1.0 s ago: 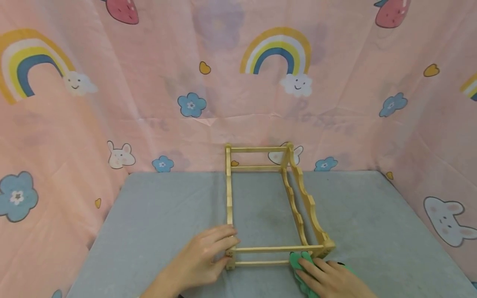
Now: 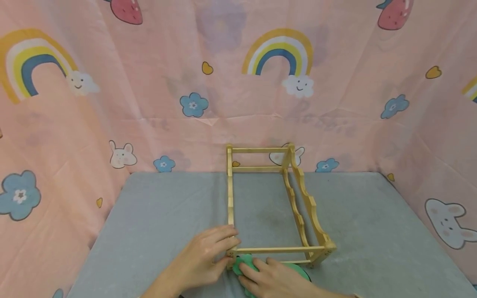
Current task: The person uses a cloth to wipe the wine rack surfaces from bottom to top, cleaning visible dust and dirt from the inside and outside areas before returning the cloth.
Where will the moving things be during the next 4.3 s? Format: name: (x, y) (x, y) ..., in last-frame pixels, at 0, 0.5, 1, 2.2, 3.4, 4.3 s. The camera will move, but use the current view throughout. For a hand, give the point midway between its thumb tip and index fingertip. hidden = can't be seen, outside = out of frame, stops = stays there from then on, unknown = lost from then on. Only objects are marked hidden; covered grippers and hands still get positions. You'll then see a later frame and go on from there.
green cleaning cloth: (258, 272) (289, 272) (317, 273) (296, 265) (310, 264) (372, 247)
right hand: (250, 284) (280, 286) (312, 288) (287, 272) (300, 274) (369, 242)

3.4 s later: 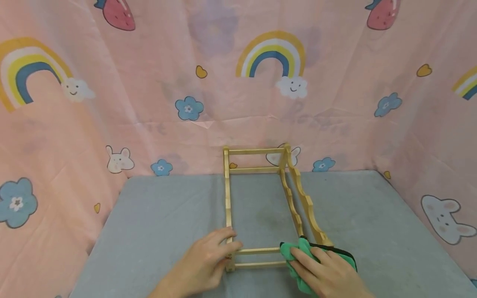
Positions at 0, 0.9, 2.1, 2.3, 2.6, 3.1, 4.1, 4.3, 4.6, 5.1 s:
wooden wine rack: (267, 208) (268, 212) (274, 214) stops
green cleaning cloth: (307, 262) (369, 245) (385, 232) (385, 232) (382, 231) stops
left hand: (243, 250) (240, 258) (218, 217) (226, 221) (272, 259) (297, 277) (276, 279) (269, 276) (255, 267) (230, 251)
right hand: (297, 272) (366, 240) (385, 222) (383, 220) (376, 216) (375, 218) (373, 214) (374, 214) (382, 219) (378, 216)

